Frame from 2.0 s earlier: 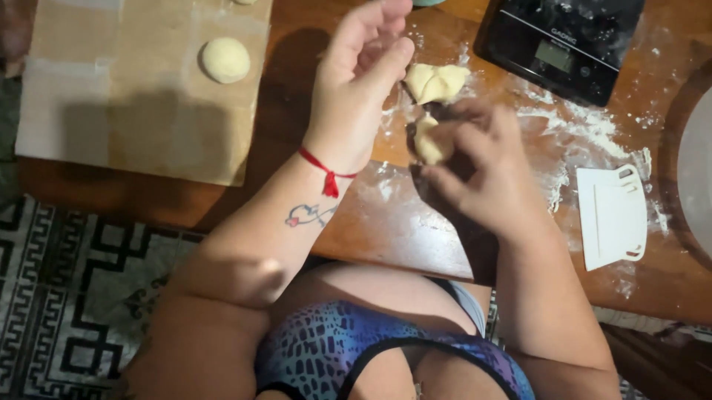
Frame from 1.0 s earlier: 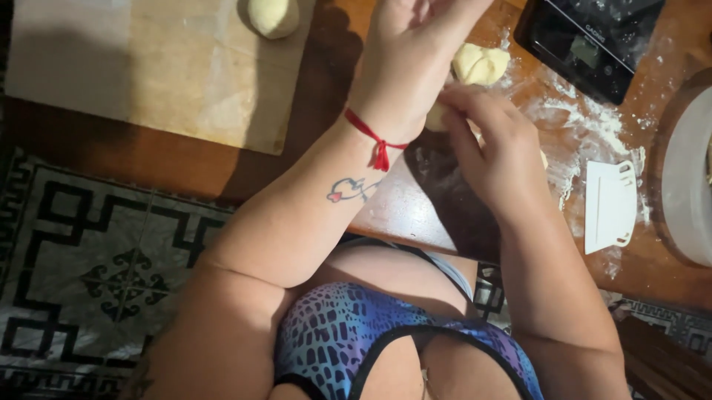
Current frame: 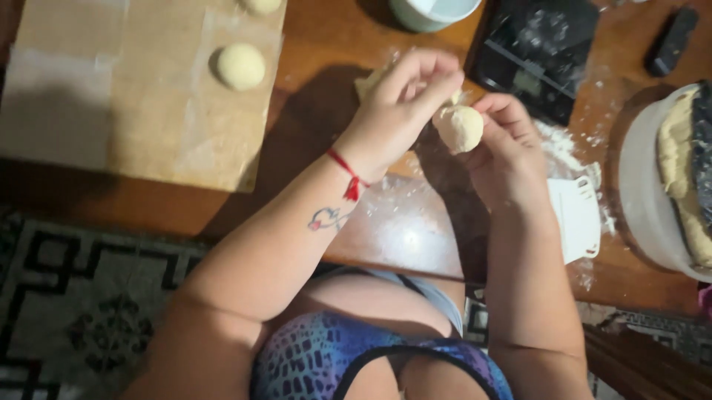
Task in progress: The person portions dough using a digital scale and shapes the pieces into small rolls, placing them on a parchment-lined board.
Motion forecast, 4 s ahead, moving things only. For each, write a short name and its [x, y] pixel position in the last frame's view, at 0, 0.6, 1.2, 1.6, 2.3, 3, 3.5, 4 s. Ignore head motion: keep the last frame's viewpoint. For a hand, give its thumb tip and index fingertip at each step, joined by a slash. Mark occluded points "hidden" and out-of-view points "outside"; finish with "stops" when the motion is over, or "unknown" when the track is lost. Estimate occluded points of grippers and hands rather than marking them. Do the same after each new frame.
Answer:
dough piece: [458, 128] [471, 117] [464, 108] [487, 101] [460, 113] [485, 116] [477, 104] [464, 121]
left hand: [458, 79]/[458, 71] [472, 102]/[469, 93] [470, 95]/[457, 75] [477, 100]/[471, 84] [476, 103]/[470, 91] [490, 116]/[475, 104] [488, 117]/[475, 89] [470, 95]/[475, 92]
right hand: [479, 118]/[474, 111] [493, 122]/[475, 103] [473, 130]/[481, 102] [483, 125]/[515, 97] [460, 138]/[476, 109] [509, 115]/[505, 97] [482, 125]/[492, 110] [461, 141]/[480, 113]

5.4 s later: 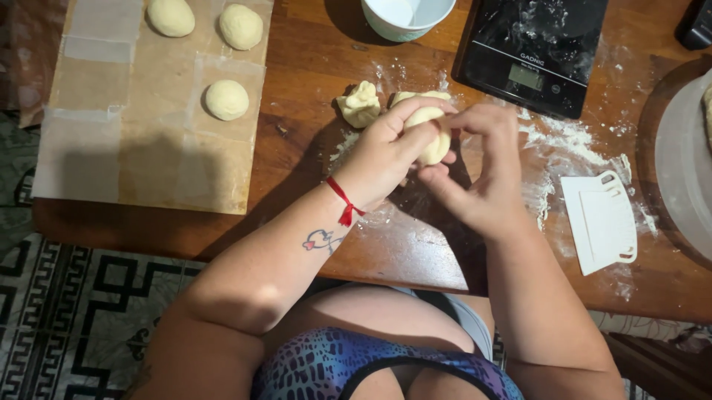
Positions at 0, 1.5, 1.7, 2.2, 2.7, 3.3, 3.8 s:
dough piece: [429, 136] [422, 146] [428, 153] [432, 150] [427, 142] [428, 156] hidden
left hand: [437, 121]/[452, 102] [429, 107]/[447, 122] [437, 109]/[457, 130] [437, 121]/[464, 118] [457, 162]/[438, 48] [409, 149]/[443, 58] [335, 88]/[369, 52]
right hand: [418, 168]/[452, 119] [441, 149]/[451, 126] [441, 147]/[447, 124] [434, 160]/[434, 113] [452, 144]/[409, 148] [442, 155]/[406, 147] [361, 211]/[368, 180]

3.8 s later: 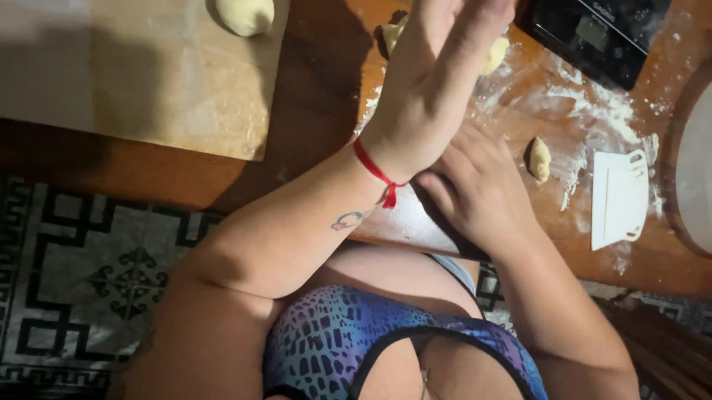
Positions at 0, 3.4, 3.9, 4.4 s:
left hand: [486, 11]/outside [442, 59]/[421, 77] unknown
right hand: [420, 171]/[426, 136] [413, 183]/[410, 138] [420, 225]/[412, 176] [437, 252]/[420, 211]

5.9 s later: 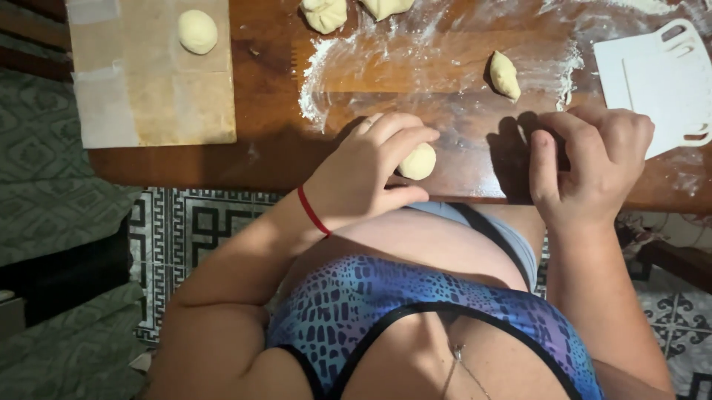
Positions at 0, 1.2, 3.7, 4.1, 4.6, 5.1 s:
dough piece: [416, 160] [90, 45] [126, 33] stops
dough piece: [324, 12] [324, 12] [324, 12] [324, 12] [327, 31] outside
left hand: [423, 189]/[434, 142] [130, 58]/[89, 20] [138, 94]/[142, 83] [221, 108]/[224, 98] [222, 78]/[230, 70] [199, 75]/[219, 69]
right hand: [547, 129]/[545, 120] [526, 133]/[521, 129] unknown

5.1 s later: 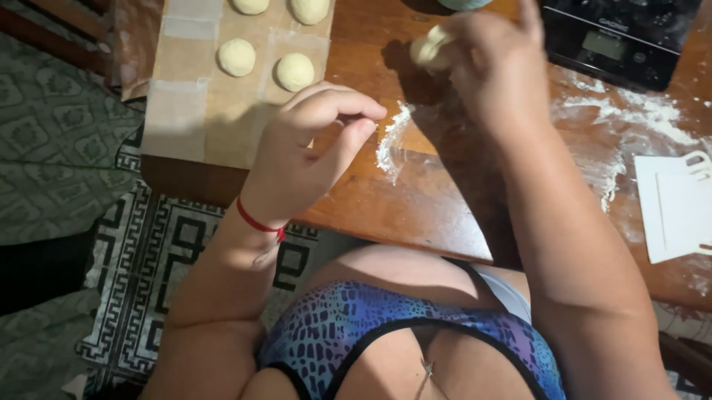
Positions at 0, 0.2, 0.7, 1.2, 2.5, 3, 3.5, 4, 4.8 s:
dough piece: [432, 48] [414, 81] [487, 151] [512, 100] [500, 66] [479, 77] [477, 85] [514, 62] [502, 79]
left hand: [365, 122]/[380, 119] [338, 121]/[351, 119] [348, 126]/[361, 123] [501, 110]/[510, 71] [487, 54]/[498, 61] [498, 85]/[515, 65] [499, 89]/[513, 72] [511, 75]/[507, 62] [508, 66]/[519, 54]
right hand: [450, 49]/[441, 42] [441, 81]/[428, 70] [512, 146]/[504, 149] [542, 79]/[535, 67] [515, 94]/[532, 81] [478, 119]/[521, 78] [481, 109]/[519, 70] [531, 89]/[551, 62] [488, 106]/[513, 78]

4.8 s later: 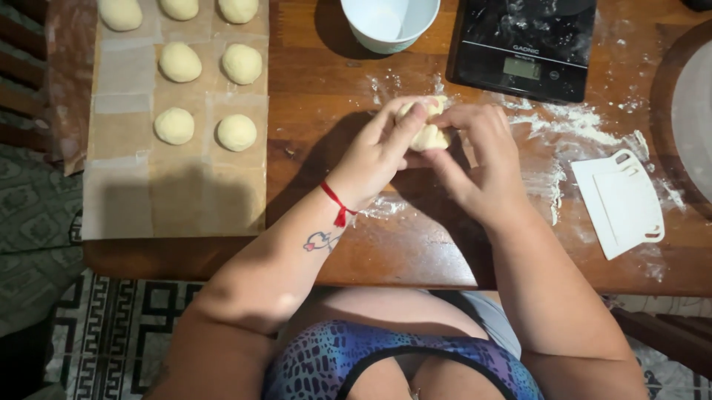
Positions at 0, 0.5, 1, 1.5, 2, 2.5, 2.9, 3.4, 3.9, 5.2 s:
dough piece: [424, 130] [431, 132] [435, 113] [432, 134] [424, 138] [435, 113] [409, 130] [417, 137] [416, 139] [411, 146]
left hand: [431, 112]/[441, 97] [421, 106]/[434, 91] [440, 127]/[434, 95] [425, 112]/[439, 102] [418, 99]/[435, 96] [427, 113]/[431, 86] [422, 125]/[434, 94] [418, 113]/[433, 110] [413, 106]/[431, 115] [403, 123]/[433, 78]
right hand: [421, 150]/[437, 122] [444, 137]/[446, 117] [445, 132]/[453, 115] [427, 151]/[438, 125] [436, 143]/[434, 120] [452, 129]/[455, 108] [409, 167]/[434, 118] [425, 153]/[442, 118] [427, 148]/[441, 122] [421, 157]/[400, 136]

